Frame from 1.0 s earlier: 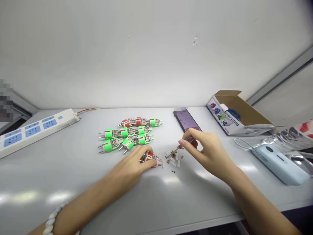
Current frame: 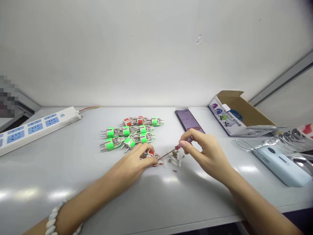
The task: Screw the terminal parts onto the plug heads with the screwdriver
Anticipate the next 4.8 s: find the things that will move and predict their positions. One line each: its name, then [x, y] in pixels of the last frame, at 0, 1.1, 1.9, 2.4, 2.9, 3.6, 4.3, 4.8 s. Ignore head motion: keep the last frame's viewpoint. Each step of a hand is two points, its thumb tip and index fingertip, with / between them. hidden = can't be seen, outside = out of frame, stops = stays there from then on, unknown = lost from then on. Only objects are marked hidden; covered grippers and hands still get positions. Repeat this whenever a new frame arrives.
screwdriver with purple handle: [178, 148] [175, 157] [176, 160] [178, 157] [179, 157] [178, 158] [178, 158] [172, 158]
red plug head: [152, 156] [152, 161] stops
left hand: [150, 161]/[157, 167] [152, 162]/[159, 161] [152, 164]/[157, 162] [152, 164]/[157, 162] [149, 163]/[155, 163] [150, 164]/[153, 167] [149, 163]/[153, 169] [152, 165]/[153, 165]
right hand: [178, 142]/[181, 149] [183, 157]/[177, 162] [182, 159]/[181, 165] [180, 156]/[186, 162] [180, 156]/[189, 161] [183, 156]/[183, 161] [180, 156]/[188, 163] [177, 158]/[174, 156]

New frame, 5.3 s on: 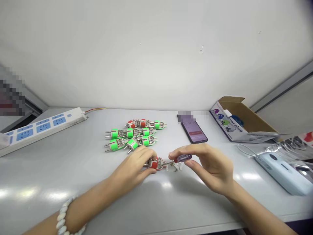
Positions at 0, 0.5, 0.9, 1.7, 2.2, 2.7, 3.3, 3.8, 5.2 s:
right hand: [185, 162]/[180, 155] [188, 155]/[175, 153] [178, 159]/[183, 161] [177, 157]/[176, 155] [184, 159]/[174, 151] [176, 164]/[179, 159] [182, 159]/[181, 158] [185, 156]/[177, 157] [180, 156]/[193, 167]

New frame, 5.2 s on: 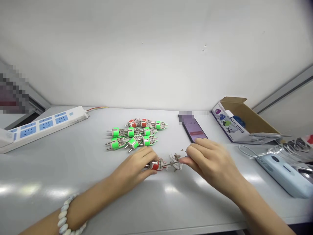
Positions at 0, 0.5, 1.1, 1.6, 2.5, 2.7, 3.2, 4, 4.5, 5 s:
screwdriver with purple handle: [179, 161] [178, 162] [177, 160] [190, 144] [197, 138] [197, 135] [208, 130] [179, 158] stops
red plug head: [156, 165] [155, 165] [155, 165] [155, 164] [114, 121] [114, 121] [116, 122] [120, 123] stops
red plug head: [133, 123] [133, 123] [133, 123] [133, 123] [133, 123] [133, 123] [131, 121] [153, 167] [154, 167] [157, 169]
left hand: [157, 168]/[156, 169] [156, 168]/[157, 168] [157, 168]/[157, 168] [157, 168]/[157, 165] [126, 123]/[121, 121] [134, 125]/[128, 122] [132, 119]/[126, 120] [150, 167]/[150, 168] [150, 170]/[158, 165] [156, 170]/[161, 172]
right hand: [181, 156]/[193, 166] [182, 160]/[186, 168] [181, 154]/[187, 165] [194, 136]/[195, 146] [207, 130]/[207, 141] [204, 130]/[203, 137] [220, 125]/[214, 129] [169, 171]/[170, 163] [168, 166]/[169, 164] [165, 166]/[164, 167]

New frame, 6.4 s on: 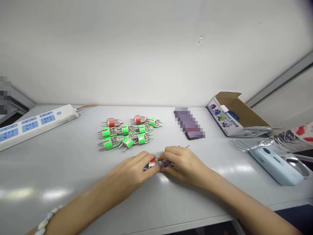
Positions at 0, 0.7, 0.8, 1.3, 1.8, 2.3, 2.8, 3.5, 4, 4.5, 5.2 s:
screwdriver with purple handle: [175, 157] [175, 158] [175, 158] [175, 158] [190, 137] [189, 136] [177, 147] [176, 153] [172, 156] [177, 157] [175, 156]
left hand: [147, 167]/[159, 167] [145, 167]/[160, 165] [145, 167]/[160, 165] [143, 167]/[160, 165] [141, 169]/[161, 166] [139, 170]/[160, 167] [141, 169]/[160, 167] [144, 168]/[160, 167] [150, 168]/[164, 165] stops
right hand: [161, 165]/[162, 165] [165, 165]/[164, 167] [165, 165]/[164, 167] [164, 164]/[164, 166] [191, 127]/[193, 139] [189, 126]/[189, 138] [179, 138]/[176, 151] [176, 149]/[176, 159] [175, 158]/[168, 153] [180, 158]/[179, 156] [175, 158]/[171, 158]

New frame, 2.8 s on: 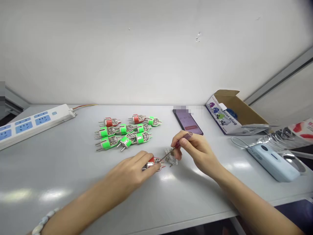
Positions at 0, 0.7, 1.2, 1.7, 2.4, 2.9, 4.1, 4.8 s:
screwdriver with purple handle: [176, 146] [175, 152] [171, 156] [175, 157] [173, 156] [174, 155] [175, 158] [175, 158]
left hand: [140, 169]/[159, 167] [142, 168]/[158, 166] [148, 168]/[162, 164] [150, 168]/[160, 166] [148, 168]/[159, 166] [149, 167]/[159, 166] [151, 166]/[158, 166] [152, 166]/[158, 168]
right hand: [177, 137]/[174, 150] [174, 148]/[174, 159] [173, 157]/[166, 153] [179, 158]/[177, 156] [174, 157]/[169, 157] [178, 158]/[174, 161] [176, 159]/[178, 162] [176, 165]/[186, 165]

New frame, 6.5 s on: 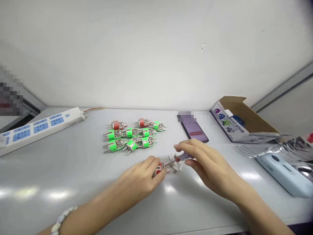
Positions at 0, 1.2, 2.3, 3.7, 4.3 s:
screwdriver with purple handle: [178, 159] [179, 160] [187, 149] [186, 149] [189, 148]
right hand: [186, 158]/[173, 149] [189, 158]/[180, 159] [191, 144]/[191, 151] [191, 137]/[190, 149] [197, 134]/[193, 145]

